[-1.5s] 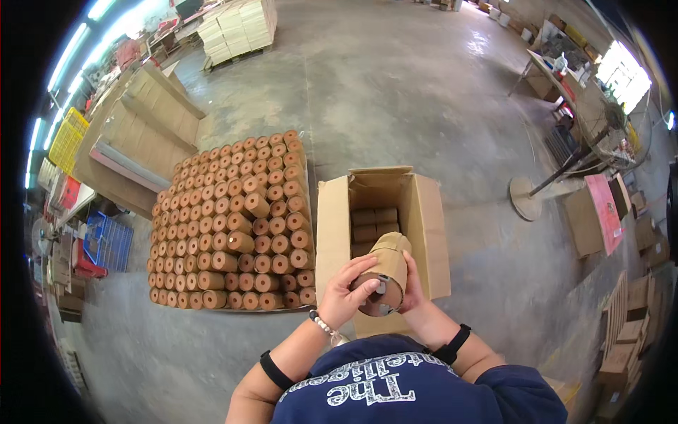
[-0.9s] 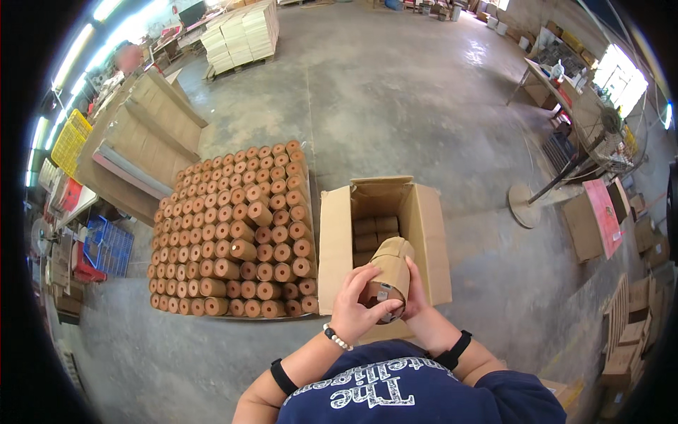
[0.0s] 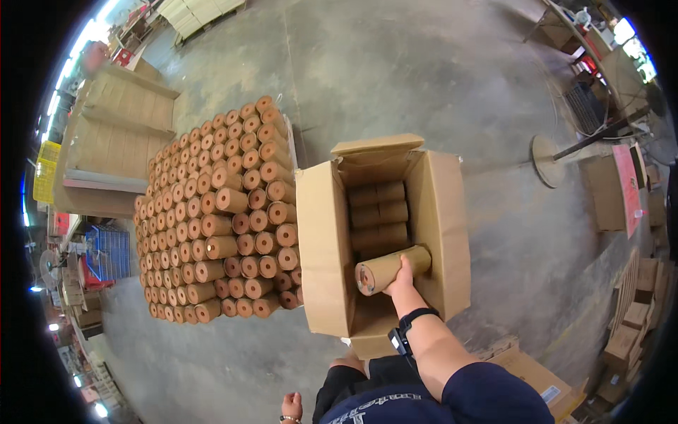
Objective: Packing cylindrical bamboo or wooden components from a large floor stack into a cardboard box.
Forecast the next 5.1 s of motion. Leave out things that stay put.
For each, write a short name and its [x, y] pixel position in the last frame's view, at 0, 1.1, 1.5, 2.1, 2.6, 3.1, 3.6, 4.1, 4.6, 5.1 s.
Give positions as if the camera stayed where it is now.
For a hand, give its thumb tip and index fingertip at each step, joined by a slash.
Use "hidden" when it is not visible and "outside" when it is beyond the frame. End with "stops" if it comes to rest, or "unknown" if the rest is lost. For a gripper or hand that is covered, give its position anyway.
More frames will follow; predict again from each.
pair of paper-wrapped cylinders: [392, 269] [403, 253] hidden hidden hidden hidden hidden hidden hidden hidden
paper-wrapped brown cylinder: [208, 310] [208, 310] [208, 310] [208, 310] [212, 313] [203, 322] [191, 354] [192, 377] [235, 423] outside
paper-wrapped brown cylinder: [201, 293] [201, 293] [201, 293] [201, 293] [204, 292] [188, 300] [210, 309] [202, 331] [220, 356] [192, 363]
left hand: [297, 390]/[294, 390] [329, 386]/[326, 385] [325, 373]/[323, 371] [234, 327]/[218, 329] [231, 309]/[213, 319] [221, 316]/[204, 325] [195, 354]/[204, 335] [178, 364]/[191, 345] [217, 410]/[248, 389] outside/[241, 394]
right hand: [403, 254]/[391, 261] [384, 259]/[385, 253] [406, 238]/[400, 241] [223, 326]/[219, 312] [211, 293]/[207, 291] [196, 307]/[193, 295] [208, 298]/[216, 287] [220, 336]/[208, 321] [239, 383]/[222, 345] [221, 399]/[213, 368]

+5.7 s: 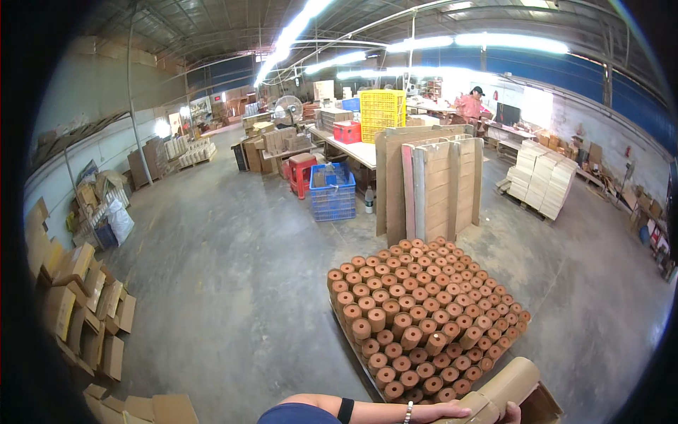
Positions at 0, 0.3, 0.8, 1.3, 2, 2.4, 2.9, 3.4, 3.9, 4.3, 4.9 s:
paper-wrapped brown cylinder: [471, 411] [471, 407] [478, 411] outside outside outside outside outside outside hidden hidden
paper-wrapped brown cylinder: [511, 384] [509, 375] [515, 388] [510, 421] outside outside outside outside hidden hidden hidden
left hand: [470, 406]/[473, 403] [487, 385]/[489, 385] [500, 391]/[501, 400] [504, 422]/outside outside outside/[477, 416] outside/[476, 419] outside/[475, 418] outside/[484, 423] [445, 421]/[448, 406] [367, 395]/[363, 389]
right hand: [510, 403]/[498, 397] [507, 394]/[492, 389] [507, 402]/[493, 398] outside/[495, 423] outside outside outside outside outside [515, 404]/[526, 400] [429, 354]/[441, 347]

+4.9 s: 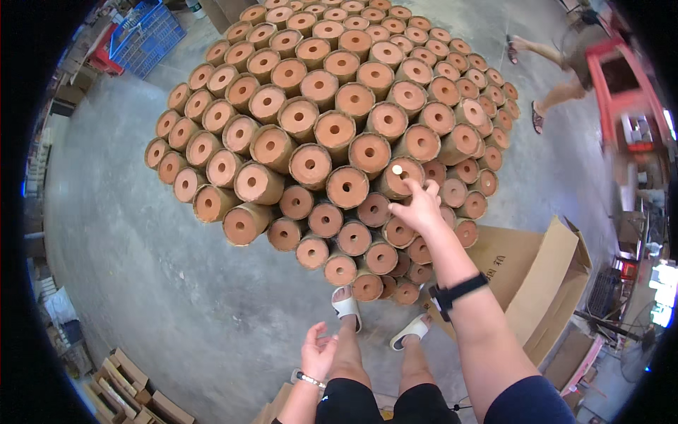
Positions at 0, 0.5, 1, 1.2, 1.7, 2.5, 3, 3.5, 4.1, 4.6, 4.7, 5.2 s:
paper-wrapped cylinder with white plug: [402, 178] [376, 290] [321, 357] [326, 363] [363, 391] outside outside outside outside outside outside [515, 414]
paper-wrapped brown cylinder: [347, 188] [347, 188] [347, 187] [347, 190] [397, 291] [526, 419] [540, 422] [610, 376] [578, 397] [553, 372] [551, 370] [543, 366]
left hand: [336, 338]/[324, 323] [336, 330]/[322, 306] [301, 356]/[319, 320] [310, 367]/[326, 324] [351, 394]/[363, 345] outside/[533, 382] outside/[554, 400] outside/[576, 384] outside/[548, 392] [535, 400]/[517, 390] [538, 393]/[522, 386] [530, 384]/[520, 372]
right hand: [397, 210]/[411, 183] [386, 300]/[399, 282] [336, 218]/[342, 191] [342, 210]/[338, 182] [439, 307]/[435, 259] outside/[556, 396] outside/[587, 398] [605, 402]/[606, 366] [567, 423]/[578, 386] [546, 409]/[548, 371] [549, 400]/[544, 367] [544, 389]/[541, 363]

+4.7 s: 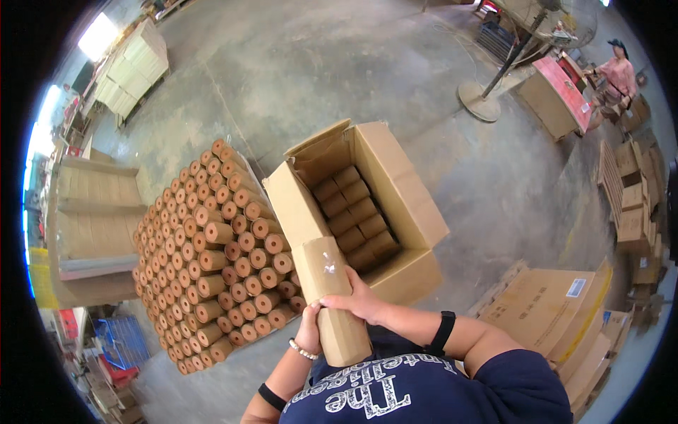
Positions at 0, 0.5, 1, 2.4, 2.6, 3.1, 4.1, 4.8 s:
paper-wrapped cylinder with white plug: [344, 336] [389, 305] [398, 240] hidden hidden hidden hidden hidden
paper-wrapped brown cylinder: [322, 270] [360, 252] [352, 231] hidden hidden hidden hidden hidden
paper-wrapped brown cylinder: [220, 349] [220, 349] [220, 349] [220, 349] [220, 349] [223, 354] [229, 367] [242, 341]
paper-wrapped brown cylinder: [209, 334] [209, 334] [209, 334] [209, 334] [209, 334] [209, 334] [212, 326] [248, 303]
left hand: [316, 301]/[335, 294] [363, 276]/[364, 270] [354, 287]/[367, 284] [345, 325]/[353, 326] [318, 329]/[324, 330] [242, 351]/[229, 360] [237, 374]/[241, 355] [263, 341]/[258, 322]
right hand: [324, 299]/[333, 267] [371, 270]/[372, 244] [361, 237]/[354, 221] [364, 211]/[360, 202] [326, 180]/[321, 162] [228, 349]/[218, 345] [202, 323]/[206, 308] [251, 309]/[257, 306]

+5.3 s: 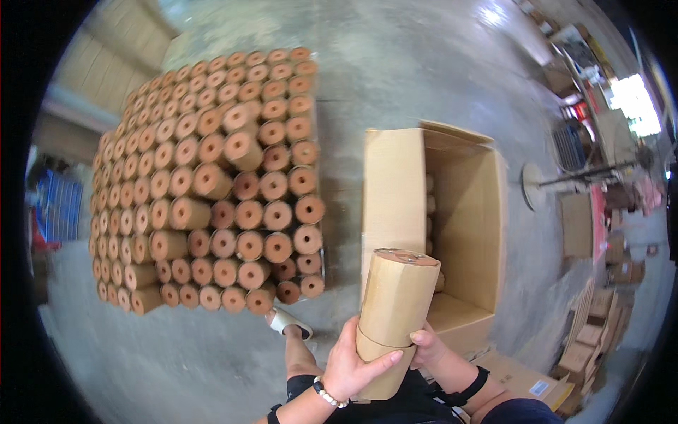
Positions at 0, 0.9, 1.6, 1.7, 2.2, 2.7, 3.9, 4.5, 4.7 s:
paper-wrapped brown cylinder: [381, 366] [469, 247] [435, 254] [437, 253] hidden hidden hidden hidden hidden
paper-wrapped brown cylinder: [399, 295] [426, 231] hidden hidden hidden hidden hidden hidden hidden
paper-wrapped brown cylinder: [190, 213] [190, 213] [190, 213] [190, 213] [190, 213] [190, 213] [225, 360] [253, 393] [282, 390]
paper-wrapped brown cylinder: [213, 181] [213, 181] [213, 181] [213, 181] [213, 181] [213, 181] [200, 207] [243, 339] [263, 363]
left hand: [394, 356]/[366, 318] [447, 348]/[433, 330] [426, 332]/[418, 324] [420, 330]/[412, 321] [342, 331]/[336, 321] [209, 348]/[211, 345] [198, 376]/[213, 339] [233, 405]/[240, 348] [265, 416]/[273, 359]
right hand: [411, 336]/[385, 307] [439, 253]/[436, 218] [408, 271]/[403, 253] [410, 268]/[406, 251] [486, 167]/[484, 151] [183, 305]/[171, 285] [205, 223]/[189, 202] [244, 323]/[241, 289] [296, 367]/[264, 315]

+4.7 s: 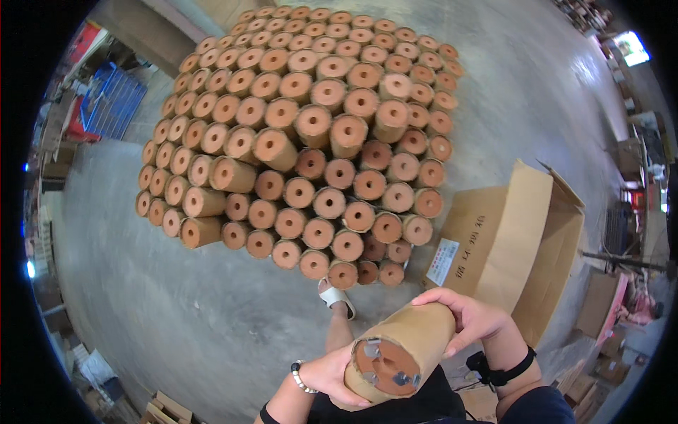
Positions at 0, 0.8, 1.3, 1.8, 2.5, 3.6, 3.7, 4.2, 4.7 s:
paper-wrapped brown cylinder: [377, 377] [491, 361] [497, 354] [481, 276] [460, 256] hidden hidden hidden hidden
paper-wrapped brown cylinder: [400, 351] [547, 318] [530, 308] [520, 267] [494, 261] hidden hidden hidden hidden
left hand: [367, 406]/[390, 345] [511, 368]/[506, 319] [527, 339]/[501, 317] [522, 308]/[527, 282] [500, 302]/[505, 284] [501, 313]/[504, 291] [454, 312]/[450, 290] [284, 267]/[277, 257] [319, 238]/[309, 225]
right hand: [447, 358]/[416, 301] [539, 341]/[532, 311] [528, 324]/[515, 312] [519, 263]/[502, 264] [486, 259]/[500, 248] [584, 248]/[593, 213] [535, 269]/[539, 219] [357, 169]/[353, 136] [357, 165]/[352, 135]

